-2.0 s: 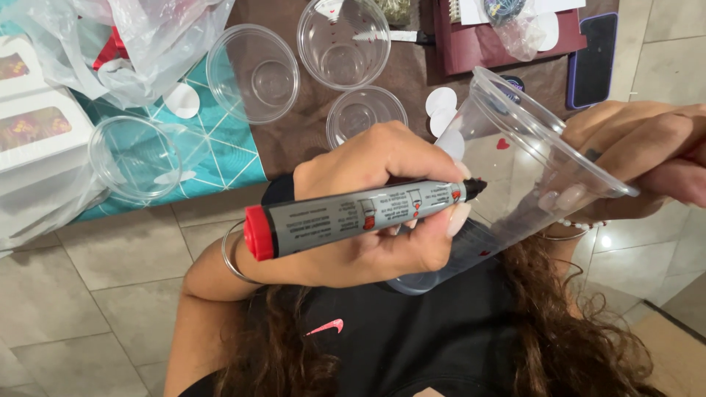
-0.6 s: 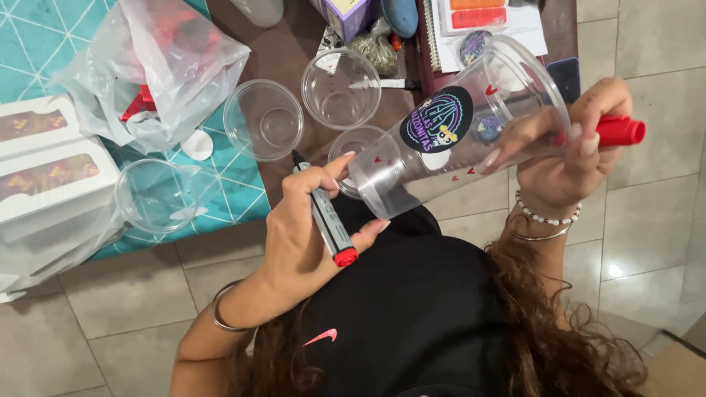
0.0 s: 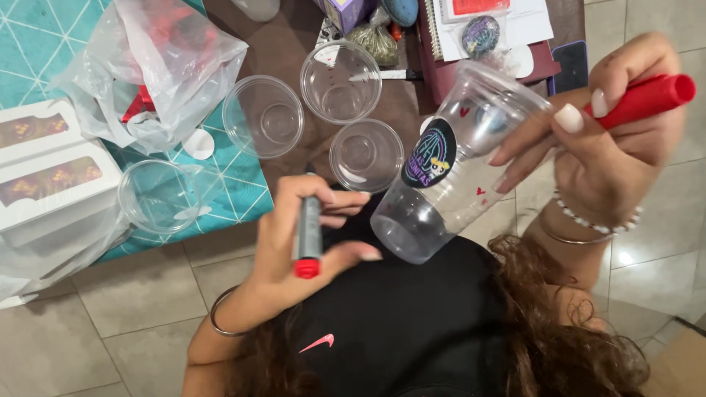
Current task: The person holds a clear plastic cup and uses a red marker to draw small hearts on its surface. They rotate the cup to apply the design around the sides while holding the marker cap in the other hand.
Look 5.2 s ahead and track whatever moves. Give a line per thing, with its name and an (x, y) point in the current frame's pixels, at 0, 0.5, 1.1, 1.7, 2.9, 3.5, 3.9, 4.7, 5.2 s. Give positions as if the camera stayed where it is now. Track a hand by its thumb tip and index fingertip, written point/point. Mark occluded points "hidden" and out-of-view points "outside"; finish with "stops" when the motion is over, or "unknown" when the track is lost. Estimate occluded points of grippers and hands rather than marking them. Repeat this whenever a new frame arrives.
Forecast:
clear plastic cup with sticker and red hearts: (458, 163) (451, 171) (447, 183) (445, 178) (470, 188) (492, 185) (483, 182) stops
gray marker with red end: (309, 229) (352, 280) (344, 278) (366, 281) (306, 262) (354, 297) stops
red marker cap: (645, 99) (617, 112) (603, 123) (601, 118) (637, 111) (640, 131) (642, 143) (640, 146) (646, 153)
left hand: (371, 241)/(323, 198) (430, 257)/(419, 234) (427, 247)/(419, 232) (435, 239)/(429, 229) (389, 260)/(377, 235) (422, 275)/(417, 262) (415, 267)/(408, 258) stops
right hand: (556, 114)/(594, 108) (535, 127)/(561, 115) (520, 134)/(552, 124) (516, 133)/(547, 115) (585, 133)/(582, 147) (609, 143)/(578, 186) (597, 121)/(607, 119) (592, 129)/(599, 123) (582, 127)/(593, 187)

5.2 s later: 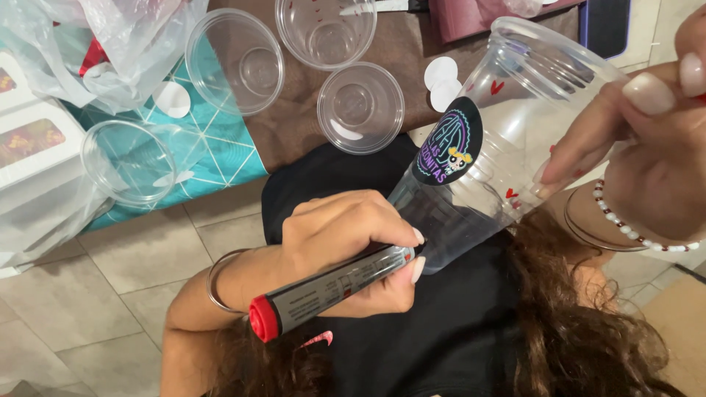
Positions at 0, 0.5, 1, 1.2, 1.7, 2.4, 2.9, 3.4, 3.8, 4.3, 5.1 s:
clear plastic cup with sticker and red hearts: (495, 146) (501, 147) (495, 173) (478, 168) (475, 162) (481, 159) (483, 158) (486, 159) (487, 157) (516, 197) (580, 207)
gray marker with red end: (338, 286) (329, 289) (344, 254) (365, 267) (361, 235) (367, 233) (368, 230) (372, 238) (371, 235) (285, 192) (345, 228)
left hand: (419, 251)/(407, 242) (412, 257)/(405, 243) (470, 217)/(465, 199) (476, 202)/(483, 204) (467, 176)/(468, 174) (466, 171)/(477, 175) (475, 174)/(485, 173) (475, 174)/(483, 179) (467, 182)/(480, 179) (423, 184)/(399, 137) (438, 252)/(429, 225)
right hand: (630, 72)/(634, 150) (627, 100)/(570, 176) (645, 137)/(619, 161) (602, 129)/(656, 113) (568, 130)/(628, 110) (578, 126)/(638, 105) (582, 124)/(640, 100) (582, 120)/(643, 99) (591, 123)/(648, 103) outside (561, 172)/(679, 152)

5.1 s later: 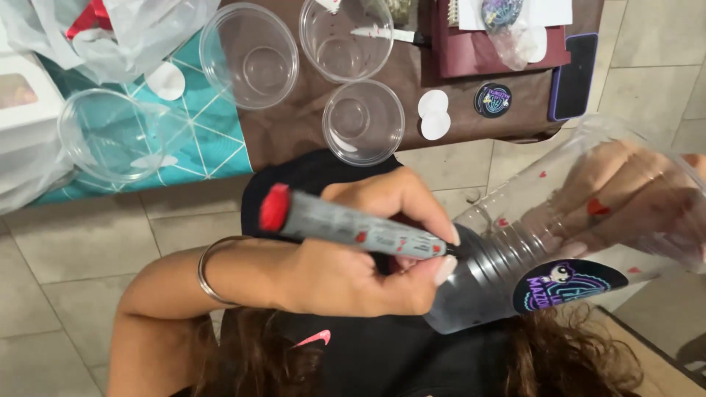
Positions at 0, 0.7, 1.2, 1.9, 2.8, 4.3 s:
clear plastic cup with sticker and red hearts: (552, 237) (555, 241) (553, 241) (547, 188) (485, 188) (487, 186)
gray marker with red end: (362, 230) (381, 235) (377, 233) (367, 194) (332, 279) (338, 259)
red marker cap: outside outside outside (700, 180) (703, 135) (667, 145)
left hand: (448, 261)/(442, 235) (462, 267)/(456, 247) (459, 267)/(452, 247) (427, 272)/(388, 188) (426, 266)/(433, 242) (426, 247)/(421, 236)
right hand: (535, 206)/(636, 198) (632, 261)/(595, 260) outside/(646, 258) (660, 143)/(642, 127) (616, 135)/(663, 135) (603, 143)/(551, 188)

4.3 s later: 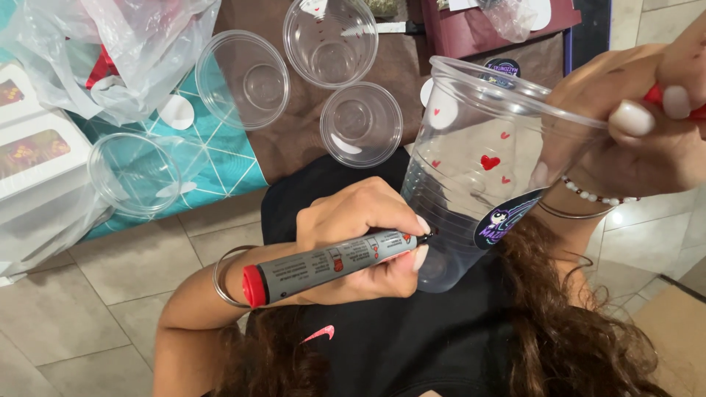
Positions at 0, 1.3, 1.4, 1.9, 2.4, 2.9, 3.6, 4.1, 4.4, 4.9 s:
red marker cap: (678, 103) (670, 98) (670, 97) (667, 96) (659, 89) stops
right hand: (601, 110)/(556, 163) (601, 113)/(574, 165) (601, 115)/(580, 140) (602, 116)/(571, 142) (609, 103)/(624, 118) (605, 97)/(598, 152) (600, 98)/(549, 167) (606, 105)/(589, 162) (607, 97)/(546, 168) (611, 100)/(547, 170)

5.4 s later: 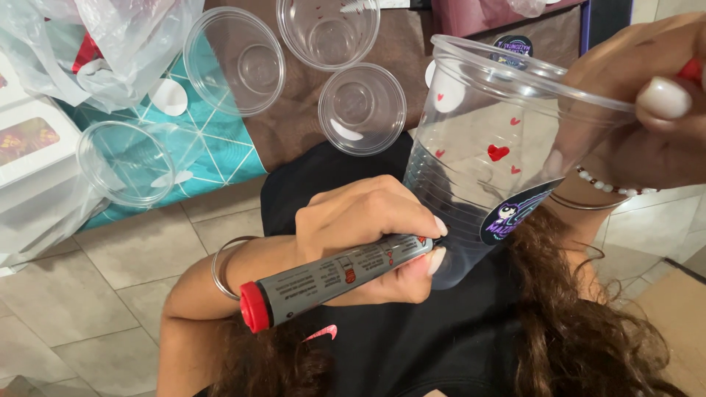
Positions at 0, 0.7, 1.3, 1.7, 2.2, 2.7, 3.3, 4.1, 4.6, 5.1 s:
clear plastic cup with sticker and red hearts: (492, 158) (497, 155) (498, 155) (517, 142) (539, 148) (548, 181) (557, 195) stops
gray marker with red end: (341, 275) (329, 272) (336, 280) (268, 238) (333, 261) (306, 220) (355, 211) (359, 223) (361, 215) (366, 223)
red marker cap: (692, 71) (695, 70) (694, 70) outside hidden hidden hidden hidden hidden hidden
left hand: (437, 238)/(434, 230) (428, 241)/(423, 233) (429, 243)/(427, 233) (372, 228)/(361, 194) (415, 251)/(406, 236) (397, 219)/(385, 176) (452, 233)/(449, 210) (456, 239)/(456, 215) (458, 234)/(458, 211) (461, 242)/(461, 216)
right hand: (638, 84)/(555, 160) (646, 84)/(559, 168) (646, 76)/(561, 160) (654, 124)/(656, 134) (703, 142)/(692, 136) outside/(615, 195) (607, 214)/(618, 213) (604, 204)/(610, 217) (600, 212)/(612, 216) (605, 217)/(614, 214)

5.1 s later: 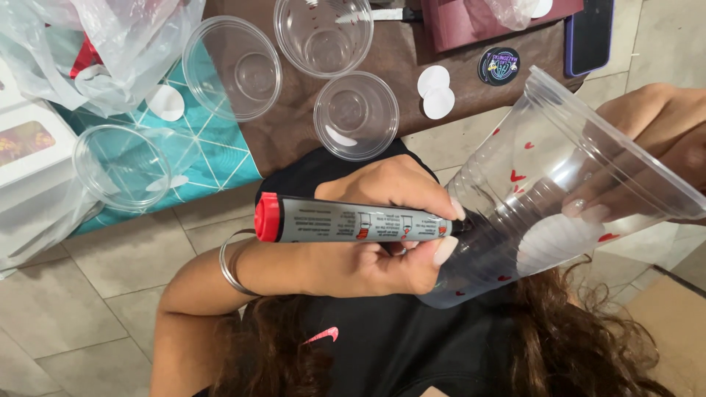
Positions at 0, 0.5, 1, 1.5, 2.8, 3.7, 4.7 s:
clear plastic cup with sticker and red hearts: (546, 196) (549, 196) (549, 157) (495, 69) (463, 172) (449, 169) (450, 164)
gray marker with red end: (359, 222) (357, 219) (263, 201) (324, 126) (309, 168) (299, 186) (313, 195)
red marker cap: hidden hidden hidden outside outside (680, 155) (686, 157)
left hand: (449, 239)/(449, 214) (451, 236)/(452, 212) (364, 190)/(370, 151) (398, 153)/(349, 108) (417, 186)/(404, 153) (402, 186)/(383, 152) (420, 187)/(406, 158)
right hand: (586, 217)/(595, 215) (588, 209)/(598, 215) (652, 156)/(656, 156) (676, 20)/(702, 38) (576, 151)/(636, 182) (564, 143)/(614, 129) (672, 196)/(603, 171)

